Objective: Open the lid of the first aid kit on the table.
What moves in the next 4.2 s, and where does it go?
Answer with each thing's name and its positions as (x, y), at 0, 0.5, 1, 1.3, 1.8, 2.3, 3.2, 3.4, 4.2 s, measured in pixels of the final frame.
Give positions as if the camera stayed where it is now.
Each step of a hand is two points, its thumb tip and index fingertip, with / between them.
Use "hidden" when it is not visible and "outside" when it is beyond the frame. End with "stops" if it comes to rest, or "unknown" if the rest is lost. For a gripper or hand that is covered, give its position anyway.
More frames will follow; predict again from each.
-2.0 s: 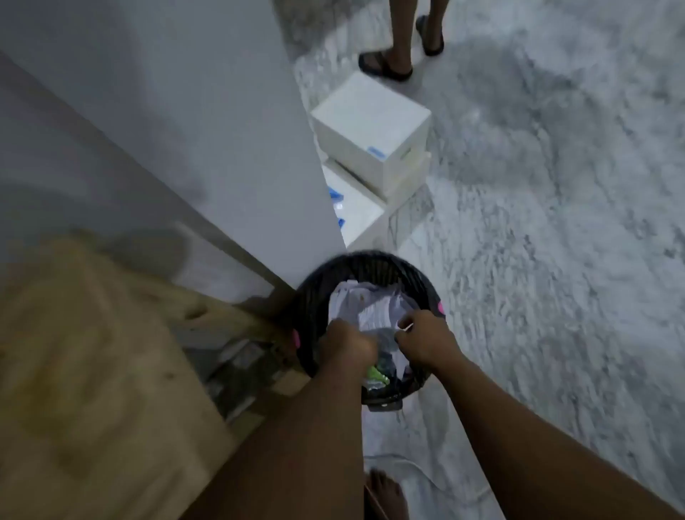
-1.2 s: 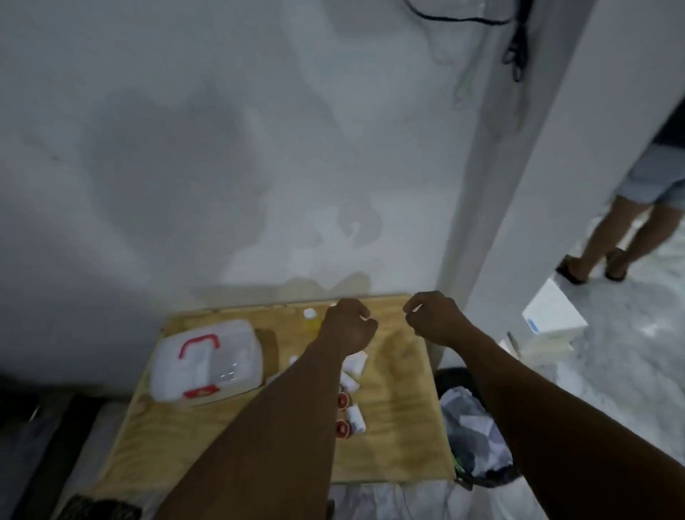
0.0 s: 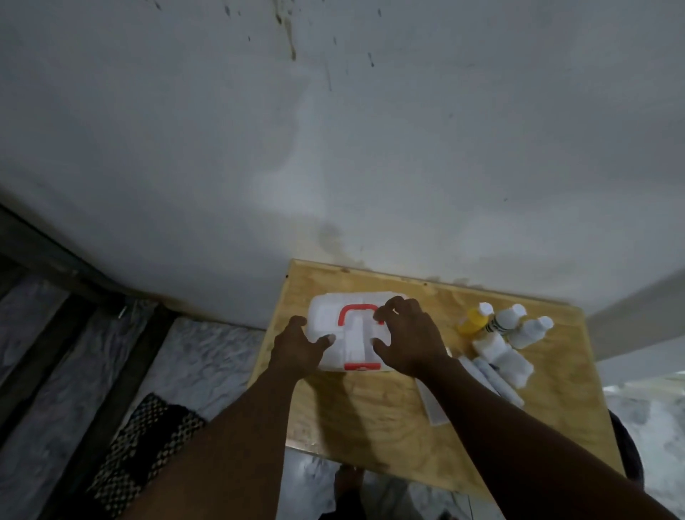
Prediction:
white first aid kit with clear lid and red latch: (356, 331) (354, 336) (358, 359) (352, 362) (353, 354) (354, 354) (360, 359) (362, 350) (367, 342)
left hand: (335, 334)/(304, 322) (336, 335)/(308, 323) (328, 341)/(307, 321) (323, 358)/(306, 323) (323, 367)/(321, 341) (326, 369)/(319, 336) (329, 367)/(312, 331) (344, 373)/(312, 328) (350, 367)/(320, 300)
right hand: (371, 340)/(377, 317) (362, 332)/(367, 315) (370, 354)/(371, 332) (358, 379)/(366, 343) (362, 370)/(367, 338) (365, 365)/(368, 348) (365, 379)/(386, 369) (375, 362)/(379, 362) (376, 351)/(372, 357)

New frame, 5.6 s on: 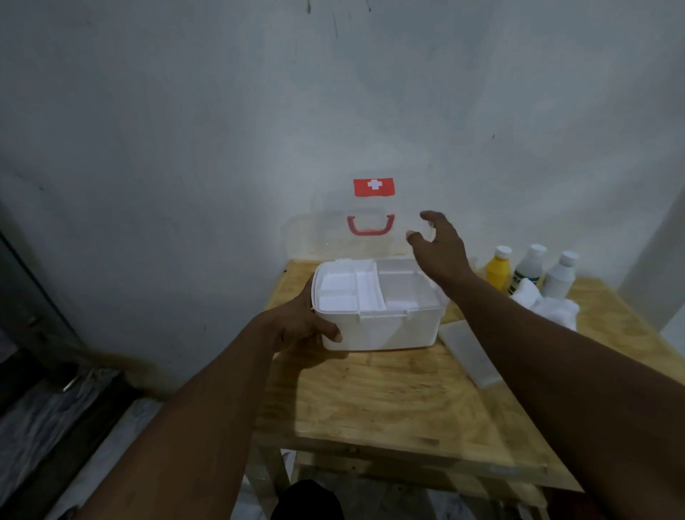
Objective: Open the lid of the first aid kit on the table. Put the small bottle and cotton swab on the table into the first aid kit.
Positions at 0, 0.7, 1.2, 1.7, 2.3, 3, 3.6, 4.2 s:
white first aid kit with clear lid and red latch: (379, 300) (377, 307) (379, 312) (381, 312) (385, 311) (380, 311) (382, 311) (386, 313)
flat translucent cotton swab case: (471, 353) (471, 353) (471, 353) (483, 361) (495, 272) hidden hidden hidden
left hand: (339, 345)/(338, 276) (332, 351)/(340, 282) (347, 349)/(348, 299) (352, 352)/(350, 302) (365, 313)/(330, 258) (366, 318)/(349, 275) (367, 321)/(346, 272) (373, 315)/(345, 262)
right hand: (410, 232)/(423, 213) (410, 263)/(422, 251) (446, 266)/(439, 280) (448, 344)/(471, 322) (489, 236)/(513, 233) (389, 306)/(403, 289) (385, 314)/(394, 305) (417, 282)/(415, 287)

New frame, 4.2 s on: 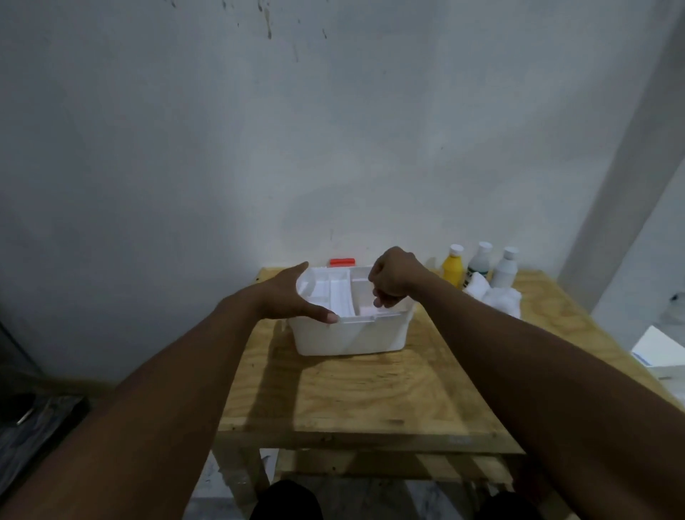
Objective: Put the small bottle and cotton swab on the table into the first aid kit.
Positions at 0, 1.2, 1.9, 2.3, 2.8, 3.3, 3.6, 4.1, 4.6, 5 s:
red tape roll: hidden (526, 348) (365, 245) (341, 265) (332, 274) (336, 275) stops
red tape roll: hidden (546, 376) (420, 264) (343, 279) (348, 277) (332, 274) (329, 279) (331, 283) (342, 287) (342, 287)
left hand: (339, 312)/(312, 267) (520, 349)/(514, 342) (365, 246)/(355, 247) (338, 272)/(339, 266) (331, 276)/(335, 272) (314, 270)/(321, 257) (296, 283)/(303, 270) (295, 281)/(304, 267) (322, 276)/(325, 262) (315, 279)/(312, 258)
right hand: (379, 281)/(378, 286) (526, 379)/(535, 378) (405, 267)/(414, 271) (335, 288)/(338, 283) (346, 286)/(347, 278) (335, 285)/(334, 279) (329, 290)/(328, 283) (331, 293)/(330, 285) (372, 278)/(373, 274) (480, 316)/(494, 315)

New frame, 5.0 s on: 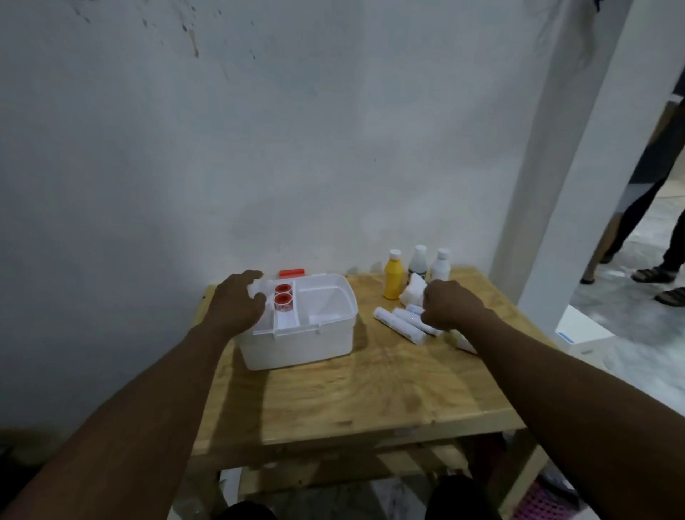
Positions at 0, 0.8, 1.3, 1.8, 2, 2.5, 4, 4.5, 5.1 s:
white first aid kit with clear lid and red latch: (300, 321) (296, 322) (297, 321) (298, 322) (304, 320) (324, 317) (319, 318) (322, 319) (337, 316)
short wrapped bandage roll: (463, 342) (292, 288) (282, 317) (328, 313) stops
small folded white cotton pad: (413, 289) (413, 289) (413, 289) (413, 289) (413, 289) hidden (277, 298) (280, 295) (291, 290)
large white cotton wad: (438, 300) (438, 300) (438, 300) (438, 300) (438, 300) (438, 300) (438, 300) (438, 300) (412, 275)
left hand: (261, 292)/(258, 272) (230, 298)/(238, 285) (232, 295)/(246, 286) (236, 296)/(246, 283) (239, 298)/(249, 283) (261, 293)/(270, 280) (262, 303)/(275, 312) (258, 304)/(280, 316) (277, 301)/(293, 315)
right hand: (418, 314)/(431, 311) (290, 284)/(299, 277) (282, 304)/(292, 304) (298, 285)/(305, 294) (337, 268)/(340, 275) (405, 296)/(409, 291) (273, 299)/(281, 299) (290, 286)/(289, 288) (442, 300)/(450, 299)

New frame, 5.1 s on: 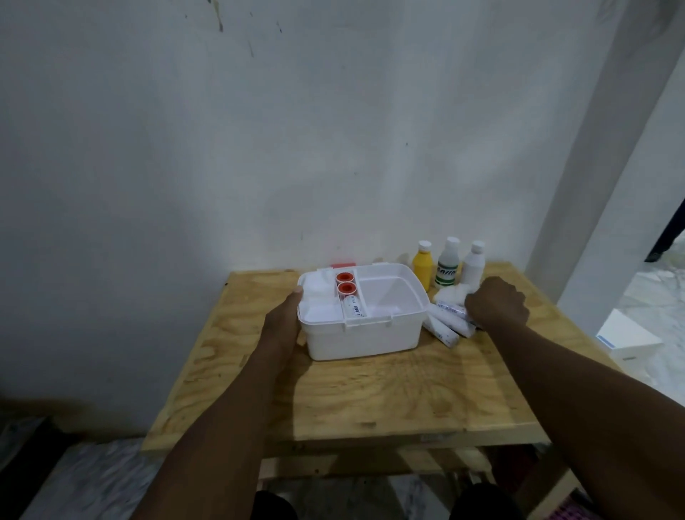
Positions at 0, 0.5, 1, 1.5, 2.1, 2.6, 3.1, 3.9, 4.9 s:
large white cotton wad: (441, 268) (416, 241) (324, 283) (316, 300) (311, 300) (319, 295) stops
small white cotton piece: (451, 295) (451, 295) (451, 295) (451, 295) (451, 295) hidden hidden (310, 291) (317, 276)
left hand: (299, 292)/(316, 307) (298, 288)/(311, 304) (300, 286)/(314, 305) (297, 289)/(312, 307) (296, 286)/(312, 308) (299, 287)/(315, 308) (297, 290)/(314, 314) (297, 286)/(315, 311) (297, 277)/(304, 295)
right hand: (476, 298)/(485, 296) (424, 227)/(429, 223) (343, 265)/(339, 263) (327, 288)/(322, 274) (323, 305)/(315, 308) (427, 245)/(425, 255) (451, 283)/(464, 292) (319, 281)/(315, 284) (394, 257)/(390, 261)

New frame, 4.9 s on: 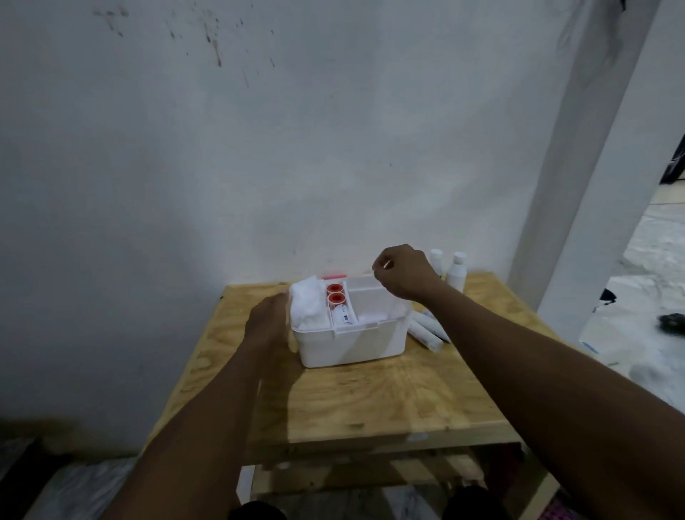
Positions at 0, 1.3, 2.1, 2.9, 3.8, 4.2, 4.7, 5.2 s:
long wrapped bandage roll: (425, 336) (415, 318) (414, 235) (373, 312) (377, 313) (381, 310) (374, 314) (370, 314)
long wrapped bandage roll: (431, 325) (439, 320) (443, 226) (390, 308) stops
left hand: (289, 288)/(296, 306) (427, 345)/(434, 318) (413, 236)/(420, 238) (380, 320)/(379, 305) (398, 317)/(386, 299) (401, 307)/(390, 297) (378, 309)/(385, 301) (375, 311)/(378, 301)
right hand: (379, 268)/(375, 272) (444, 331)/(447, 329) (457, 206)/(451, 210) (398, 311)/(392, 294) (419, 283)/(419, 289) (437, 282)/(439, 287) (420, 284)/(414, 285) (408, 291)/(402, 291)

